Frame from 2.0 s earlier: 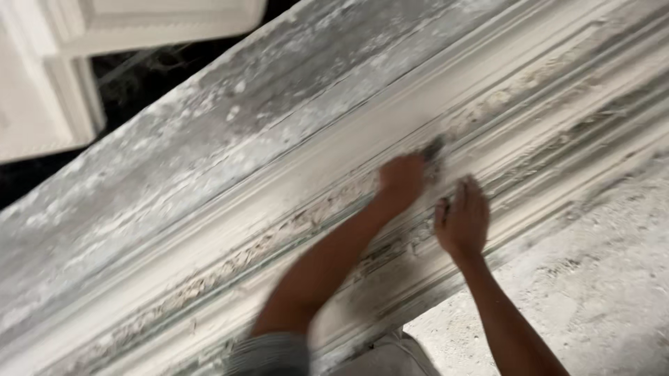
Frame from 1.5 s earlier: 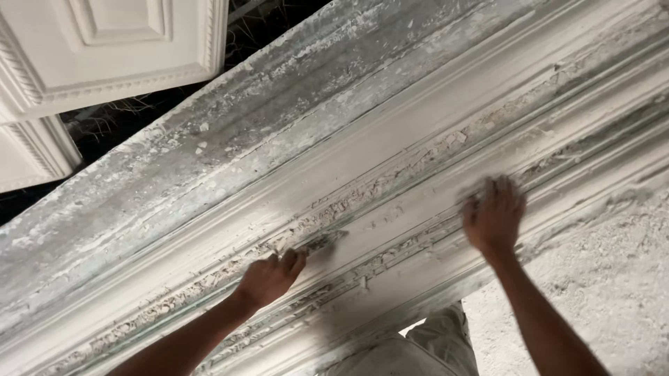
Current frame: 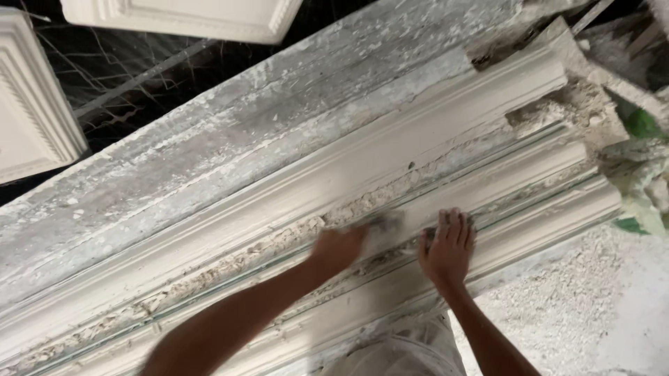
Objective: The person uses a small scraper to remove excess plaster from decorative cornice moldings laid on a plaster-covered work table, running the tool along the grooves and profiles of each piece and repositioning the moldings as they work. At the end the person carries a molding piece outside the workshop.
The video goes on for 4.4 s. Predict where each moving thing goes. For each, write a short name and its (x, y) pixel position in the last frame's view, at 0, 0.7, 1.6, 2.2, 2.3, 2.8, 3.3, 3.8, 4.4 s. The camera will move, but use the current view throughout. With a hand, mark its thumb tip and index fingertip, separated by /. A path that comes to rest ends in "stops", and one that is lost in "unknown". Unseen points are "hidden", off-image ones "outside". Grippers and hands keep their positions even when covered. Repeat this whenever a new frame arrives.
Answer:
small hand scraper: (378, 223) (415, 184) (413, 190) (524, 149) (539, 137) (507, 147) (561, 132) (304, 345) outside
left hand: (358, 240)/(364, 225) (406, 191)/(409, 179) (406, 201)/(409, 190) (519, 152)/(501, 171) (531, 146)/(533, 139) (500, 165)/(503, 153) (543, 160)/(559, 130) (307, 347)/(305, 343) outside
right hand: (425, 231)/(444, 210) (534, 180)/(553, 157) (533, 187)/(553, 165) (530, 189)/(555, 167) (534, 187)/(551, 166) (526, 187)/(548, 166) (531, 181)/(552, 157) (335, 290)/(346, 286) outside

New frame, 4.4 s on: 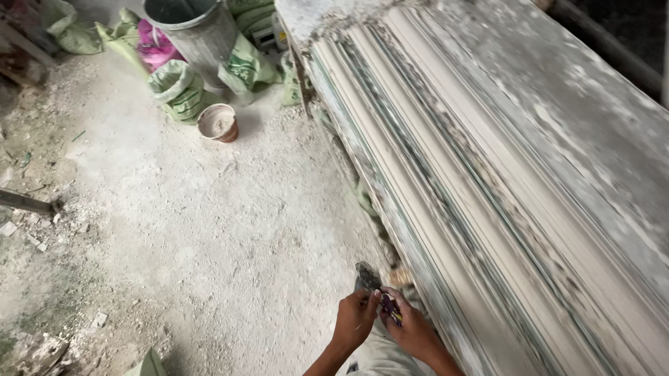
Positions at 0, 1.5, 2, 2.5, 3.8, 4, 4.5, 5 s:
small hand scraper: (384, 301) (394, 143) (380, 109) (409, 154) (460, 224) (483, 261) (523, 338) (539, 364)
left hand: (378, 292)/(375, 305) (381, 122)/(386, 114) (365, 104)/(375, 104) (396, 140)/(408, 151) (442, 206)/(457, 217) (466, 246)/(485, 256) (499, 315)/(518, 327) (519, 338)/(539, 357)
right hand: (383, 315)/(384, 289) (386, 141)/(394, 138) (399, 194)/(417, 202) (436, 241)/(453, 259) (462, 270)/(482, 290) (458, 267)/(476, 287) (518, 367)/outside outside

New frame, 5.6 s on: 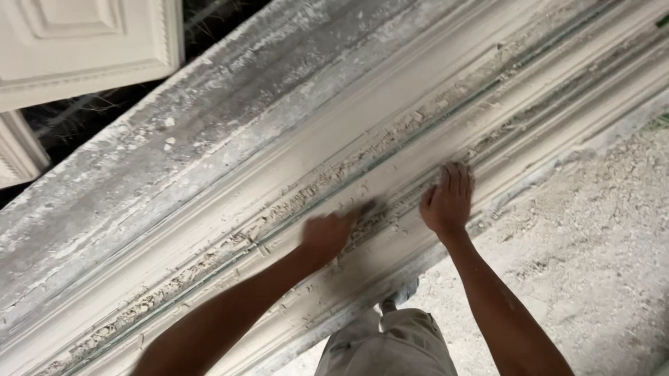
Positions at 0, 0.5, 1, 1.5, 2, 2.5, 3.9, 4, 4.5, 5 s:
small hand scraper: (362, 211) (427, 174) (492, 139) (530, 106) (560, 83) (662, 24) (629, 56) (629, 56) (612, 69) (657, 47)
long green-edged plaster cornice molding: (397, 249) (397, 249) (397, 249) (397, 249) (397, 249) (498, 188) (502, 187) (497, 189) (498, 188) (531, 176)
left hand: (349, 228)/(355, 215) (407, 195)/(417, 173) (467, 159)/(471, 143) (513, 129)/(520, 109) (544, 108)/(546, 90) (668, 33)/(655, 29) (611, 50)/(611, 48) (610, 52)/(604, 55) (597, 70)/(595, 67) (634, 58)/(623, 65)
right hand: (432, 185)/(442, 164) (452, 183)/(462, 168) (509, 167)/(521, 150) (579, 144)/(586, 127) (650, 83)/outside outside/(658, 87) (656, 100)/outside (652, 102)/outside (641, 108)/(659, 113) (628, 115)/(650, 119)

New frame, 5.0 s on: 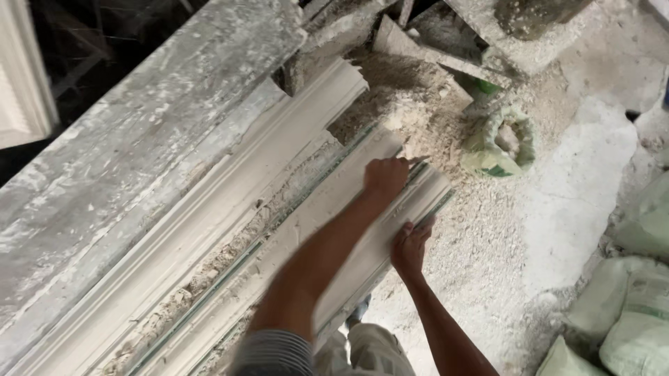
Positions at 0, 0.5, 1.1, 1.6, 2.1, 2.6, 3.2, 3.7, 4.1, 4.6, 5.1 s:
small hand scraper: (414, 162) (247, 339) outside outside outside outside outside outside outside outside outside
long green-edged plaster cornice molding: (340, 292) outside stops
left hand: (399, 173)/(396, 176) (252, 343)/(249, 343) outside outside outside outside outside outside outside outside outside
right hand: (407, 224)/(431, 218) (289, 348)/(272, 311) outside outside outside outside outside outside outside outside outside

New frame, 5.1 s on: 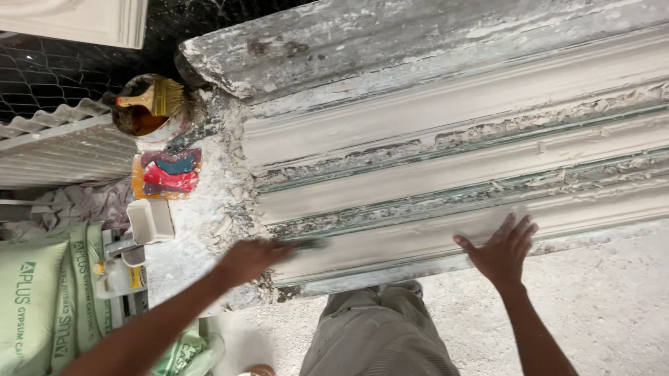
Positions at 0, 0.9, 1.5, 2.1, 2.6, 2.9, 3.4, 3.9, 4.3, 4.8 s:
small hand scraper: (298, 245) (483, 211) (507, 192) (446, 224) (460, 195) (339, 225) (463, 202) (415, 215) (585, 187) outside
left hand: (272, 253)/(298, 246) (459, 223)/(463, 215) (493, 205)/(501, 197) (422, 236)/(446, 226) (448, 203)/(452, 187) (327, 233)/(343, 218) (448, 207)/(452, 198) (394, 218)/(408, 207) (567, 188)/(566, 183) outside
right hand: (459, 238)/(514, 213) (452, 234)/(516, 210) (457, 239)/(530, 221) (500, 231)/(560, 222) (550, 225)/(597, 210) (544, 222)/(603, 206) (548, 209)/(562, 189) (556, 216)/(577, 193) (592, 224)/(660, 215) (656, 218)/(665, 212)

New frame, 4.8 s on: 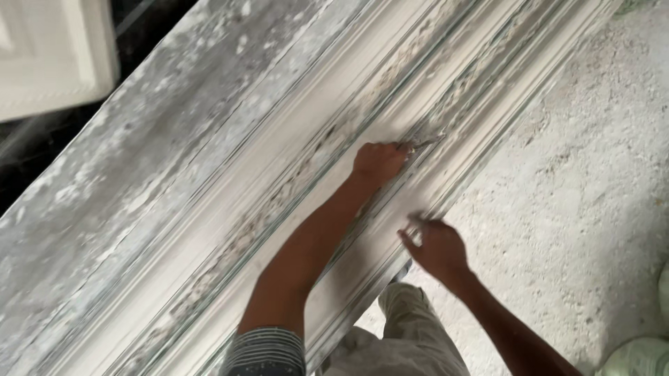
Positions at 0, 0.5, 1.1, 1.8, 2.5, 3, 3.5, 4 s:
small hand scraper: (417, 145) (438, 111) (507, 49) outside outside outside outside outside
long green-edged plaster cornice molding: (423, 193) (423, 193) (423, 193) (423, 193) (522, 77) (571, 28) stops
left hand: (404, 158)/(409, 148) (422, 126)/(424, 115) (487, 67)/(486, 60) outside outside outside outside outside
right hand: (402, 235)/(414, 214) (448, 161)/(486, 128) (521, 98)/(553, 67) (603, 23)/(620, 7) outside outside outside outside

